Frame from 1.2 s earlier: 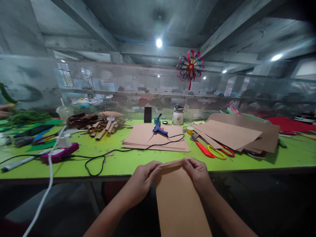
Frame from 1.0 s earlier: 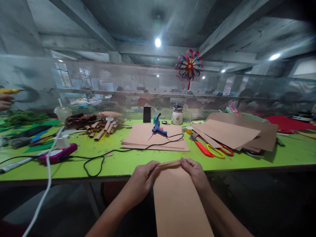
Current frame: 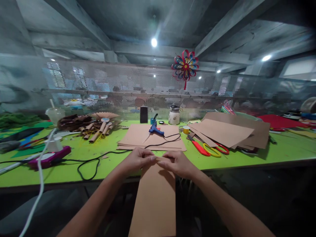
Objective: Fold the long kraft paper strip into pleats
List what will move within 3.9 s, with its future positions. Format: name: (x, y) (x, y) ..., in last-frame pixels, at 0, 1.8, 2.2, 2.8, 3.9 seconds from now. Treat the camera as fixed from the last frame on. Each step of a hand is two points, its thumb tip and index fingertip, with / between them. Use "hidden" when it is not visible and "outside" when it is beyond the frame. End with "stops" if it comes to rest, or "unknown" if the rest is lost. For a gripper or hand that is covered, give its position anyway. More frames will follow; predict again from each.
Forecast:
long kraft paper strip: (156, 197) (148, 204) (161, 192) stops
left hand: (157, 159)/(154, 165) (162, 174)/(164, 177) (157, 150)/(161, 153) (157, 159)/(155, 163) (159, 162)/(159, 165)
right hand: (162, 163)/(163, 162) (169, 181)/(161, 179) (169, 155)/(168, 160) (157, 160)/(159, 161) (163, 161)/(165, 162)

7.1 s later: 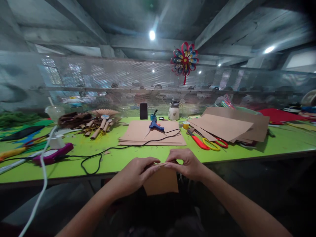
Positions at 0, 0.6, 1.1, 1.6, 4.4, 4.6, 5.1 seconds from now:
left hand: (159, 168)/(162, 166) (153, 176)/(158, 178) (156, 179)/(159, 180) (152, 178)/(154, 181) unknown
right hand: (167, 166)/(167, 166) (168, 172)/(165, 173) (163, 173)/(165, 176) (165, 172)/(169, 173) (161, 156)/(162, 157) stops

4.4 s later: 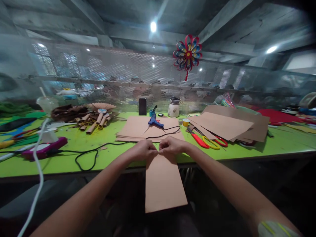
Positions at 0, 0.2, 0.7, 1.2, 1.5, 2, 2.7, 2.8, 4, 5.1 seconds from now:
long kraft paper strip: (164, 181) (165, 180) (165, 180) (165, 179) (166, 177) (166, 178) (166, 181) (166, 180) (167, 178) (163, 173)
right hand: (160, 154)/(160, 154) (161, 154)/(160, 154) (160, 155)/(161, 154) (162, 155)/(164, 155) (162, 155)/(163, 156) (168, 154)/(167, 157) (174, 157)/(171, 158) (173, 157)/(173, 158) (171, 152)/(168, 153) (166, 149)/(164, 150)

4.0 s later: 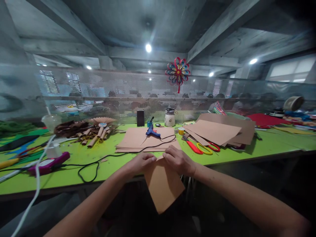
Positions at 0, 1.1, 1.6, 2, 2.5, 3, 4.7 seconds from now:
long kraft paper strip: (163, 184) (161, 180) (159, 183) (157, 180) (155, 181) (155, 175) (149, 188)
left hand: (159, 159)/(153, 166) (155, 159)/(152, 164) (157, 161)/(153, 165) (153, 158)/(150, 164) (152, 158)/(149, 164) (148, 155)/(143, 161) (149, 152)/(154, 156)
right hand: (166, 158)/(164, 160) (162, 157)/(161, 158) (160, 159)/(158, 159) (161, 156)/(162, 160) (162, 155)/(166, 161) (164, 151)/(167, 157) (159, 160)/(159, 163)

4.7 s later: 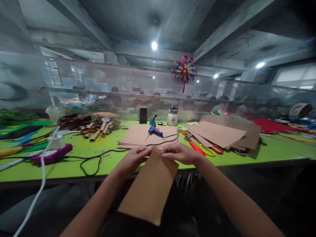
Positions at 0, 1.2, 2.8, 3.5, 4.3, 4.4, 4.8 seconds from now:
long kraft paper strip: (152, 185) (159, 177) (160, 178) (162, 179) (167, 176) (169, 178) (173, 184)
left hand: (153, 149)/(157, 153) (158, 157)/(156, 159) (155, 160)/(162, 161) (156, 157)/(155, 161) (159, 155)/(161, 163) unknown
right hand: (164, 157)/(163, 160) (161, 157)/(161, 159) (171, 161)/(166, 161) (169, 160)/(167, 160) (169, 157)/(162, 154) (168, 157)/(162, 155) (168, 154)/(160, 151)

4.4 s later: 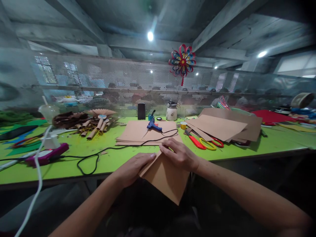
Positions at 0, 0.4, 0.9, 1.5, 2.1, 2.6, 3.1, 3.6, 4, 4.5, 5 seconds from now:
long kraft paper strip: (167, 176) (172, 181) (165, 173) (170, 183) (172, 186) (170, 185) (169, 187) (165, 180) (166, 194) (167, 198) (164, 197)
right hand: (167, 154)/(160, 152) (166, 151)/(158, 148) (164, 157)/(159, 154) (169, 163)/(166, 164) (169, 165)/(165, 167) (167, 168)/(165, 172) (167, 168)/(165, 173) (166, 167)/(164, 172) (171, 169)/(167, 173) stops

